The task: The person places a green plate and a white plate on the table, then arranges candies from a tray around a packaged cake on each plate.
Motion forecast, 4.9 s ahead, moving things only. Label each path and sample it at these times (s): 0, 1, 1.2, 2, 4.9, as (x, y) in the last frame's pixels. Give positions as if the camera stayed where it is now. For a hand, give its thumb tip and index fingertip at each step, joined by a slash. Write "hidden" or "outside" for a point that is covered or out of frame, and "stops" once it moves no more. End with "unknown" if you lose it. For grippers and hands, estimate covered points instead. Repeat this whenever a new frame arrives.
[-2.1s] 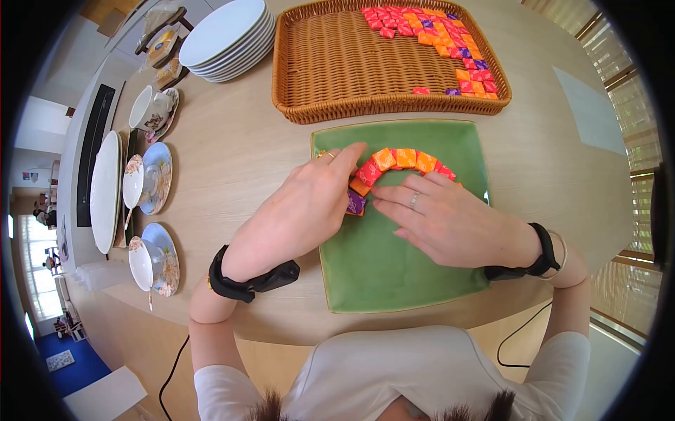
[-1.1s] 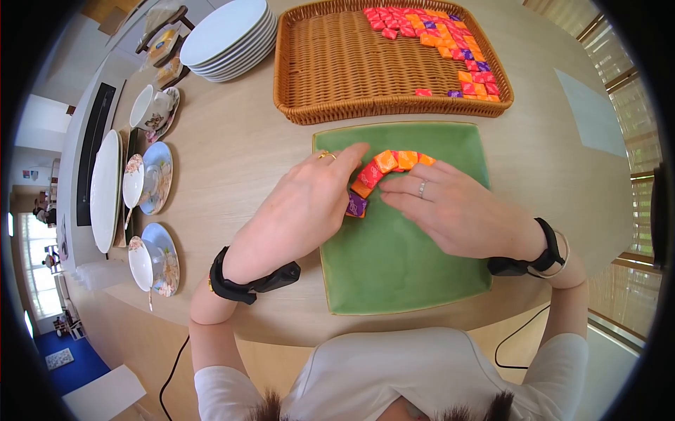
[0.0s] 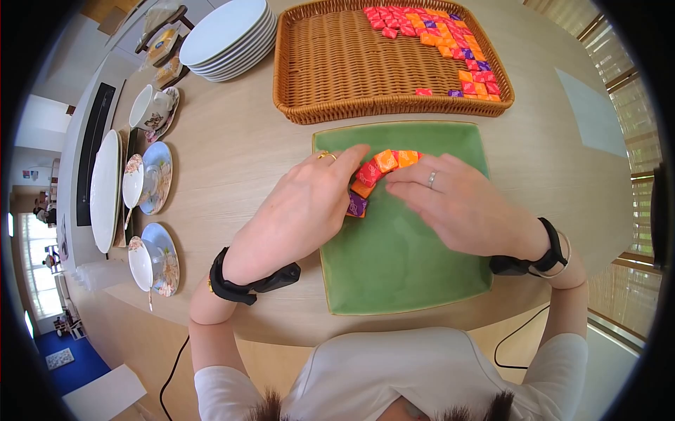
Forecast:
right hand: (420, 209)/(396, 188) (413, 215)/(385, 195) (413, 214)/(385, 195) (452, 176)/(429, 153) (458, 206)/(459, 155)

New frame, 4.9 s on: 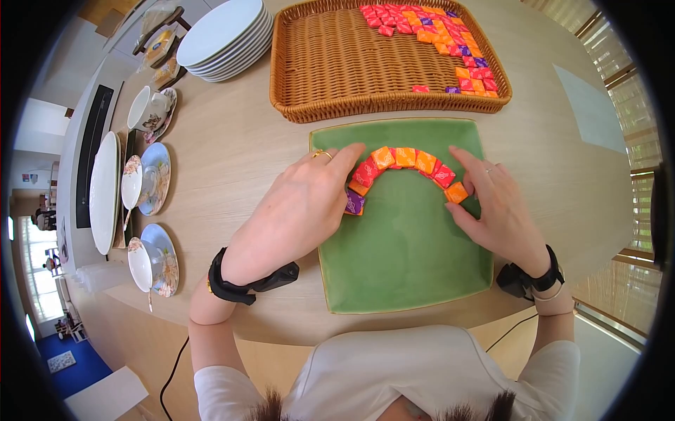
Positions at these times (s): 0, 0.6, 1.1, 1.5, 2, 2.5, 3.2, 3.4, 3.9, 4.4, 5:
left hand: (334, 180)/(356, 148) (333, 182)/(357, 149) (334, 182)/(356, 149) (334, 180)/(357, 147) (284, 131)/(279, 130) (234, 272)/(233, 267) (250, 146)/(249, 118) (280, 115)/(262, 93) (294, 94)/(279, 73) (261, 149)/(235, 116) (275, 154)/(230, 114)
right hand: (456, 204)/(456, 152) (456, 207)/(456, 152) (456, 204)/(457, 149) (456, 205)/(458, 148) (563, 189)/(560, 186) (510, 248)/(516, 204) (516, 232)/(521, 188) (526, 134)/(521, 105) (508, 83)/(498, 74) outside (144, 31)/(164, 15)

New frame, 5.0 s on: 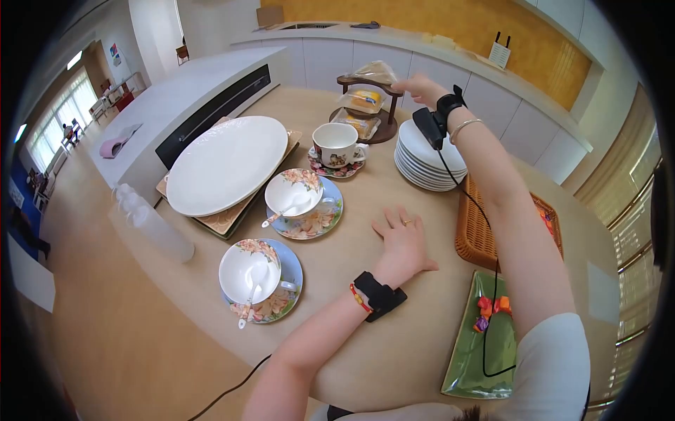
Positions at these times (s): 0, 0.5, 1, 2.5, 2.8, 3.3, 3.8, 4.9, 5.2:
wooden tiered stand: (368, 107) (367, 106) (368, 107) (382, 78) (393, 56) (422, 82) (403, 201) (396, 229) (403, 227)
packaged yellow cake with blue label: (364, 100) (365, 100) (367, 99) (378, 67) (391, 45) (424, 66) (420, 183) (405, 227) (409, 231)
packaged golden-brown cake: (358, 124) (357, 123) (359, 124) (366, 94) (377, 75) (406, 108) (392, 245) (380, 262) (381, 263)
wrapped triangular sandwich: (374, 73) (375, 72) (377, 73) (395, 41) (410, 20) (416, 46) (426, 101) (416, 162) (418, 162)
left hand: (433, 268)/(412, 215) (433, 269)/(413, 218) (433, 269)/(414, 217) (434, 269)/(414, 217) (433, 268)/(413, 217) (410, 207)/(383, 185) (373, 304)/(367, 271) (343, 276)/(326, 250) (372, 243)/(357, 203)
right hand: (388, 85)/(399, 86) (374, 91)/(384, 90) (381, 90)/(389, 91) (412, 61)/(405, 58) (432, 38)/(424, 35) (471, 44)/(462, 41) (475, 133)/(462, 130) (450, 191)/(440, 181) (505, 231)/(496, 227)

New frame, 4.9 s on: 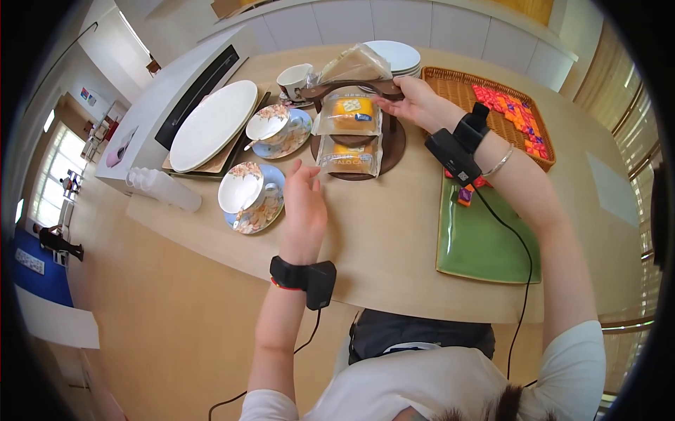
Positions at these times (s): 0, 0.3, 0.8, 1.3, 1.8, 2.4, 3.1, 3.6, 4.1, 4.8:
packaged yellow cake with blue label: (350, 112) (352, 112) (351, 111) (341, 115) (438, 145) (499, 226) stops
left hand: (311, 166)/(299, 156) (319, 124)/(305, 104) (320, 110)/(315, 118) (304, 113)/(307, 117) (382, 116)/(384, 120) (478, 218)/(470, 229) (474, 231)/(465, 236) (457, 177)/(459, 164) (458, 181)/(461, 167) (468, 172)/(464, 168)
right hand: (392, 81)/(385, 78) (444, 92)/(439, 94) (556, 171)/(545, 166) (558, 195)/(550, 191) (548, 211)/(534, 204) (523, 249)/(520, 211) (522, 253)/(521, 206) (527, 235)/(528, 202) (521, 247)/(522, 206) (519, 250)/(516, 215)

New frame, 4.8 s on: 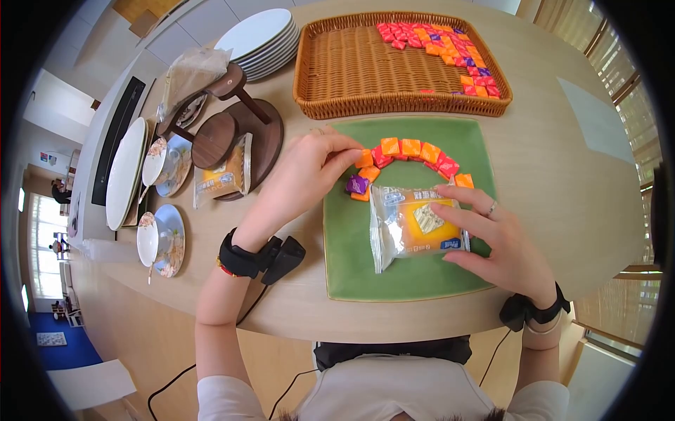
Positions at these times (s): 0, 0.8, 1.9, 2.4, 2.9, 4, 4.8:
red wrapped candy: (338, 159) (341, 159) (359, 141) (360, 141) (361, 140) (371, 159) (373, 159)
orange wrapped candy: (363, 158) (367, 172) stops
left hand: (354, 155)/(354, 147) (337, 156)/(339, 139) (352, 142)/(352, 135) (352, 134)/(360, 131) (353, 138)/(363, 128) (358, 159)/(361, 138) (365, 169)/(368, 145)

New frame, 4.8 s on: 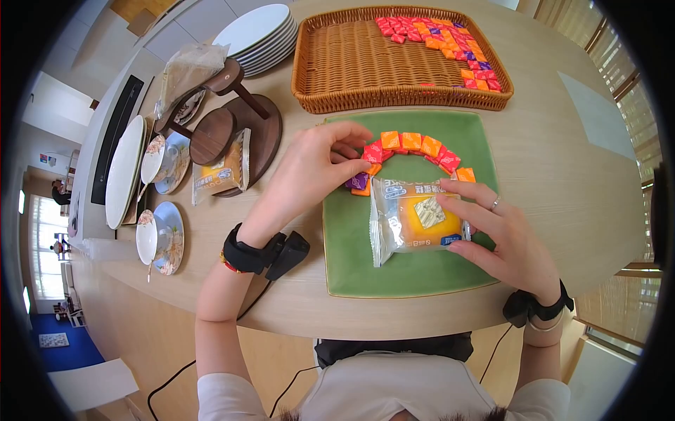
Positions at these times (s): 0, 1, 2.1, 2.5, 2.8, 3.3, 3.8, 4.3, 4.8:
left hand: (365, 163)/(367, 138) (368, 163)/(364, 142) (372, 164)/(368, 144) (370, 160)/(371, 144) (351, 163)/(348, 148) (356, 189)/(359, 150) (354, 192)/(360, 132) stops

